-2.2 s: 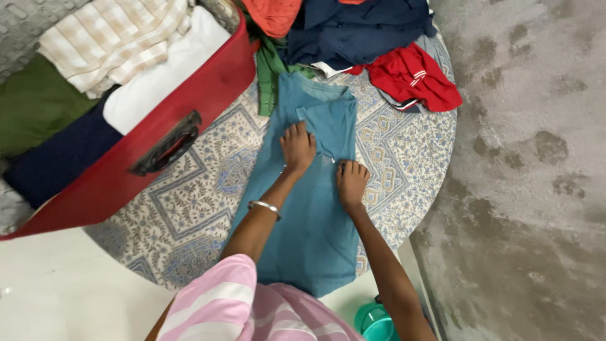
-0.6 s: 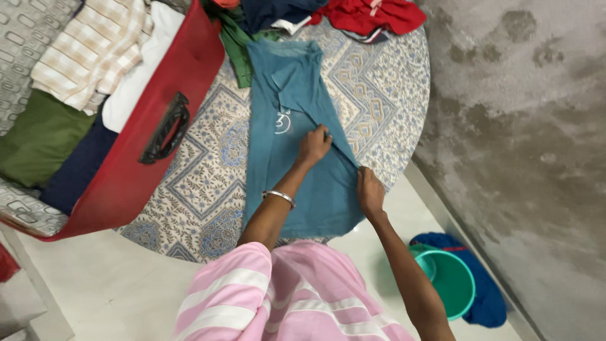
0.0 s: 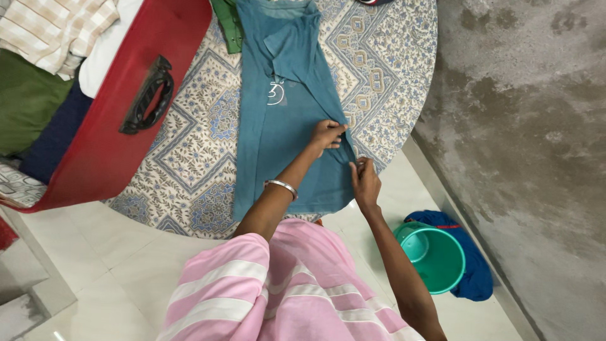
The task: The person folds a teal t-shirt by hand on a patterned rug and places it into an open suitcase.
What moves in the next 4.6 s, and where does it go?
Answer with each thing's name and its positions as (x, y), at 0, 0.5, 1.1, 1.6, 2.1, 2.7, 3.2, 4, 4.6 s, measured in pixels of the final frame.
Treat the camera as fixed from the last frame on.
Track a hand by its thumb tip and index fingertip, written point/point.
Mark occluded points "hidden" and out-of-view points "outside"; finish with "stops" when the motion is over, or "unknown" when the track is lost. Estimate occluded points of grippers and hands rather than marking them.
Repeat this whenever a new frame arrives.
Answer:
teal t-shirt: (289, 116) (292, 113) (291, 115) (289, 115) (287, 112) (292, 107) (294, 101) (282, 103) (284, 108)
left hand: (346, 127)/(341, 129) (343, 123)/(343, 128) (354, 131)/(347, 127) (329, 118)/(328, 122) (314, 90)/(312, 93) (289, 44)/(284, 42) (284, 40)/(270, 21) (281, 39)/(269, 38) (287, 38)/(277, 30)
right hand: (351, 165)/(360, 162) (359, 174)/(367, 172) (350, 187)/(356, 177) (350, 205)/(349, 192) (333, 212)/(331, 207) (334, 207)/(332, 202) (321, 194)/(322, 185) (316, 19)/(318, 4) (334, 7)/(333, 1)

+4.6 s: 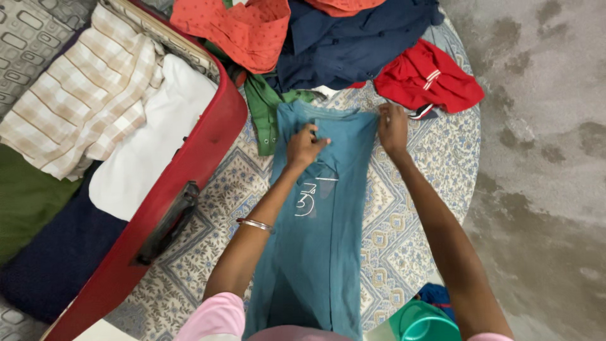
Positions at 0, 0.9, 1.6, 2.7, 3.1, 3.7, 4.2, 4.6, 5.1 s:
teal t-shirt: (314, 214) (317, 224) stops
left hand: (326, 140)/(315, 128) (302, 232)/(289, 209) (295, 272)/(277, 246) (295, 278)/(280, 255) stops
right hand: (381, 115)/(380, 109) (327, 233)/(342, 211) (327, 249)/(343, 227) stops

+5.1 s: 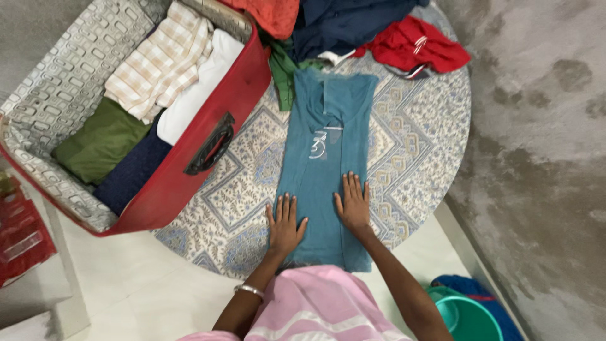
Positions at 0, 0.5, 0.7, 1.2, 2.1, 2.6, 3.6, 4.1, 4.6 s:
teal t-shirt: (326, 170) (327, 166) (322, 165) (324, 157) (323, 153) (322, 160) (321, 172) (316, 169) (316, 169)
left hand: (306, 219)/(292, 197) (308, 208)/(299, 188) (308, 175)/(301, 157) (312, 101)/(315, 90) (320, 72)/(319, 65) (318, 123)/(318, 113) (283, 212)/(276, 198) (279, 250)/(277, 243) (280, 256)/(284, 247)
right hand: (337, 194)/(347, 174) (323, 169)/(333, 151) (316, 137)/(325, 120) (333, 89)/(331, 70) (336, 75)/(341, 57) (329, 125)/(334, 107) (322, 201)/(335, 182) (309, 208)/(316, 188) (317, 228)/(319, 209)

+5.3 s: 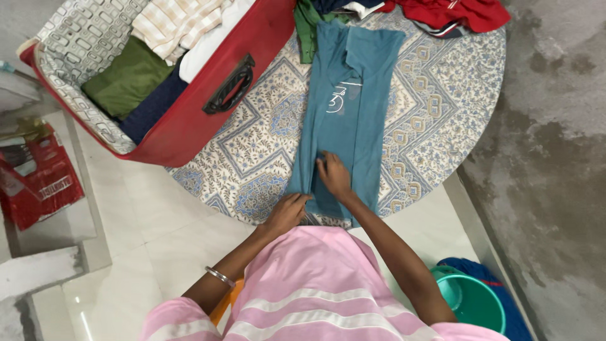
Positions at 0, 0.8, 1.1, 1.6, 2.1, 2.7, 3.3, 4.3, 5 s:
teal t-shirt: (343, 125) (343, 125) (344, 126) (343, 127) (343, 129) (347, 128) (348, 125) (345, 118) (347, 107)
left hand: (303, 209)/(309, 196) (309, 210)/(316, 200) (310, 209)/(317, 200) (313, 210)/(319, 201) (297, 194)/(296, 180) (298, 202)/(293, 191) (292, 209)/(301, 201) (299, 186)/(289, 174) (302, 168)/(300, 163)
right hand: (319, 162)/(324, 154) (321, 114)/(322, 114) (328, 97)/(323, 103) (338, 73)/(336, 78) (358, 108)/(357, 103) (352, 179)/(357, 161) (381, 227)/(365, 203) (373, 187)/(380, 181) (384, 174)/(384, 167)

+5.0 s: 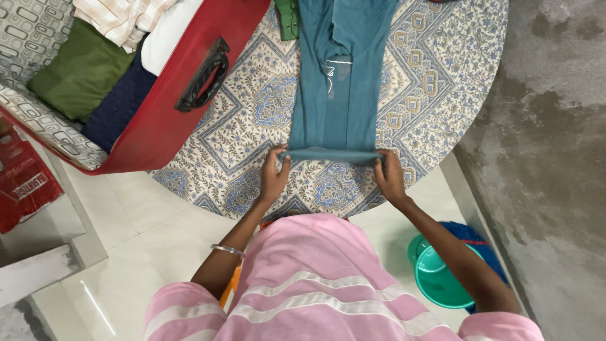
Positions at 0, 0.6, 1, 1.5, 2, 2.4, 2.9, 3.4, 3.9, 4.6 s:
teal t-shirt: (338, 87) (342, 79) (344, 72) (344, 66) (343, 64) (344, 66) (343, 62) (345, 74) (347, 80) (341, 93)
left hand: (290, 157)/(288, 151) (291, 99)/(292, 100) (302, 73)/(298, 76) (303, 76)/(296, 75) (299, 71)/(300, 73) (300, 77)/(298, 76) (319, 86)/(307, 64) (303, 34)/(298, 20) (318, 17)/(313, 17) (291, 111)/(294, 103)
right hand: (378, 160)/(378, 152) (387, 101)/(389, 93) (387, 82)/(402, 70) (383, 78)/(391, 71) (392, 75)/(389, 75) (386, 75)/(389, 74) (362, 83)/(377, 65) (380, 53)/(396, 38) (389, 28)/(393, 24) (387, 116)/(383, 105)

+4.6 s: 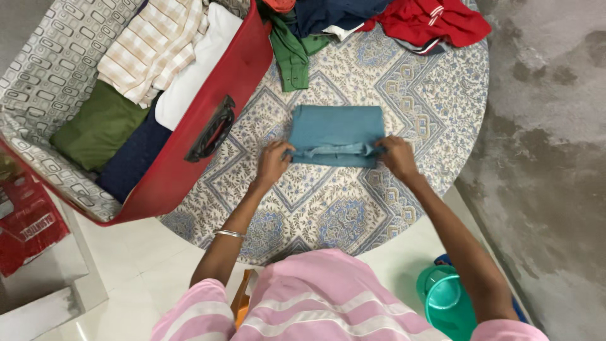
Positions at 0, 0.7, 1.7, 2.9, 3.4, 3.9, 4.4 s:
left hand: (290, 154)/(292, 147) (287, 152)/(290, 146) (296, 155)/(291, 154) (292, 109)/(289, 113) (301, 136)/(289, 128) (295, 154)/(287, 152) (288, 146)/(281, 140)
right hand: (382, 153)/(378, 143) (373, 157)/(372, 148) (371, 156)/(377, 151) (380, 114)/(383, 123) (362, 127)/(379, 121) (370, 143)/(379, 143) (367, 150)/(378, 140)

